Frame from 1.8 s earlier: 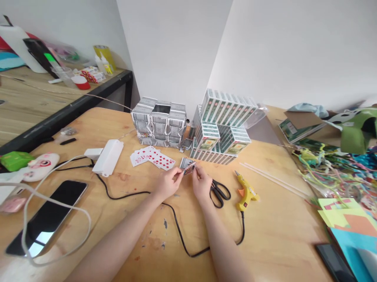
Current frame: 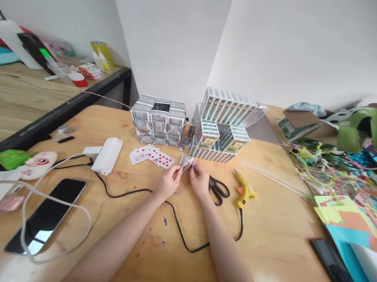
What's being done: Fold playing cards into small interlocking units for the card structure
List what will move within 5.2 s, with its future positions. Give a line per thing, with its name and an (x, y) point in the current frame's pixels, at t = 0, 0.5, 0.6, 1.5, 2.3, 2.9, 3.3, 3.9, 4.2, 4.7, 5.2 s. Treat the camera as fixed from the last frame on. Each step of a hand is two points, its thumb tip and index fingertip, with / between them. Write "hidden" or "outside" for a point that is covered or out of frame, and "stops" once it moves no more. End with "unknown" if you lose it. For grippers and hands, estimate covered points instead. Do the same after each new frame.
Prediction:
king of diamonds playing card: (187, 165) (188, 165) (186, 164) (182, 162) (182, 163) (184, 166) (176, 167) (175, 170) (178, 172) (180, 172) (180, 175)
left hand: (181, 171)/(182, 170) (183, 173)/(184, 174) (180, 170)/(180, 169) (178, 167)/(177, 166) (177, 163)/(175, 162) (181, 165)/(179, 165) (185, 172)/(178, 166) (184, 170)/(181, 171) (182, 166)/(180, 167) (179, 165)/(179, 166) (180, 168)/(177, 174)
right hand: (193, 168)/(190, 161) (193, 170)/(192, 163) (190, 170)/(187, 165) (189, 170)/(188, 167) (193, 165)/(186, 172) (188, 166)/(183, 175) (180, 172)/(183, 188) (178, 174)/(181, 186) (184, 170)/(183, 176) (188, 168)/(184, 170) (185, 170)/(186, 178)

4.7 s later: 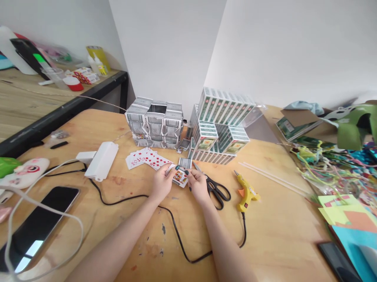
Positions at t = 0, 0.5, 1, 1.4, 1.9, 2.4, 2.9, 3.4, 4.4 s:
left hand: (177, 169)/(178, 169) (178, 172)/(175, 178) (175, 169)/(173, 173) (179, 172)/(179, 171) (180, 175)/(184, 172) (177, 177)/(184, 172) (175, 179)/(184, 169) (179, 174)/(181, 173) (178, 173)/(181, 171)
right hand: (187, 171)/(183, 174) (184, 174)/(185, 182) (184, 180)/(177, 179) (188, 173)/(183, 172) (191, 173)/(185, 171) (191, 173)/(185, 171) (191, 173)/(185, 171) (189, 173)/(187, 171) (190, 176)/(187, 171)

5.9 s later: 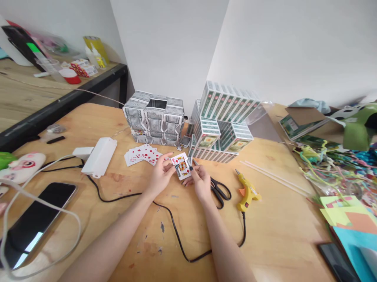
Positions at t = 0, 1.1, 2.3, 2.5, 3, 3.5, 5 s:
king of diamonds playing card: (182, 166) (183, 171) (183, 172) (183, 173) (182, 174) (181, 175) (179, 178)
left hand: (177, 166)/(174, 154) (178, 169)/(179, 158) (177, 168)/(179, 158) (178, 168)/(180, 159) (178, 168)/(180, 163) (176, 168)/(178, 166) (174, 169)/(180, 166)
right hand: (190, 168)/(191, 171) (189, 170)/(189, 160) (189, 170)/(189, 159) (189, 169)/(188, 161) (189, 170)/(186, 165) (188, 171)/(186, 167) (192, 169)/(186, 169)

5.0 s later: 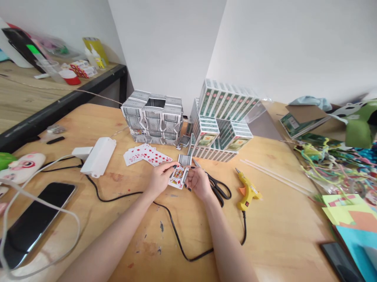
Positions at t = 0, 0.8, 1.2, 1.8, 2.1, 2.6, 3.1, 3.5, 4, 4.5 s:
king of diamonds playing card: (178, 177) (175, 180) (174, 180) (174, 180) (174, 180) (178, 182) (179, 183) (177, 182) (176, 181) (185, 170)
left hand: (173, 168)/(180, 166) (175, 170)/(182, 168) (177, 167)/(182, 166) (180, 167)/(182, 168) (178, 165)/(182, 168) (180, 169)/(179, 175) (180, 170)/(179, 176) (179, 169)/(179, 175) (175, 166)/(178, 170) (179, 172)/(183, 168)
right hand: (191, 168)/(185, 169) (181, 173)/(179, 178) (178, 173)/(176, 180) (177, 174)/(172, 175) (178, 172)/(176, 180) (181, 173)/(180, 181) (181, 176)/(179, 182) (181, 178)/(178, 183) (180, 177)/(175, 182) (190, 170)/(187, 169)

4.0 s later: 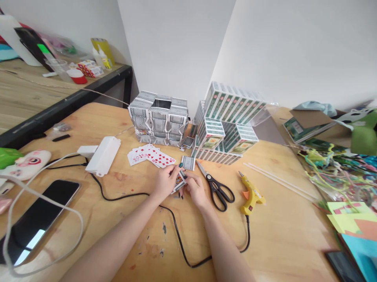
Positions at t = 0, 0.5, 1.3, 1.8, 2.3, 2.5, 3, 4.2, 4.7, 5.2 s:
king of diamonds playing card: (180, 182) (189, 172) (187, 173) (188, 171) (190, 171) (190, 170) (188, 168) (186, 175) (180, 176) (182, 172)
left hand: (179, 167)/(182, 171) (184, 173)/(187, 170) (181, 175)/(187, 170) (182, 174)/(185, 170) (183, 174)/(188, 170) (181, 176)/(188, 169) (182, 169)/(185, 168) (181, 173)/(184, 169) (178, 165)/(181, 159) (183, 170)/(181, 164)
right hand: (184, 178)/(179, 183) (194, 172)/(191, 170) (193, 172)/(189, 171) (194, 172)/(190, 170) (198, 172)/(193, 169) (199, 172)/(194, 168) (196, 167)/(192, 167) (196, 168)/(193, 168) (189, 169)/(185, 175) (192, 169)/(190, 167)

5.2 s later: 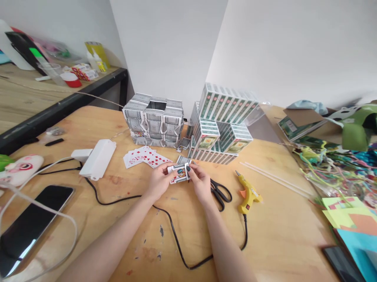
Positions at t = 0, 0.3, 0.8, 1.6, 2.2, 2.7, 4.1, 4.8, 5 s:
king of diamonds playing card: (179, 173) (179, 173) (175, 174) (180, 174) (179, 177) (178, 179) (176, 182) (176, 177) (175, 177)
left hand: (179, 171)/(178, 165) (177, 169)/(176, 165) (176, 167)/(174, 158) (174, 169)/(177, 165) (175, 171)/(177, 167) (174, 171)/(176, 169) (176, 173)/(175, 178) (176, 169)/(179, 172) (175, 167)/(179, 170)
right hand: (189, 169)/(187, 168) (187, 170)/(187, 172) (181, 173)/(181, 179) (183, 172)/(182, 171) (184, 173)/(182, 171) (183, 173)/(183, 174) (182, 174)/(178, 181) (179, 176)/(172, 177) (178, 177)/(171, 176)

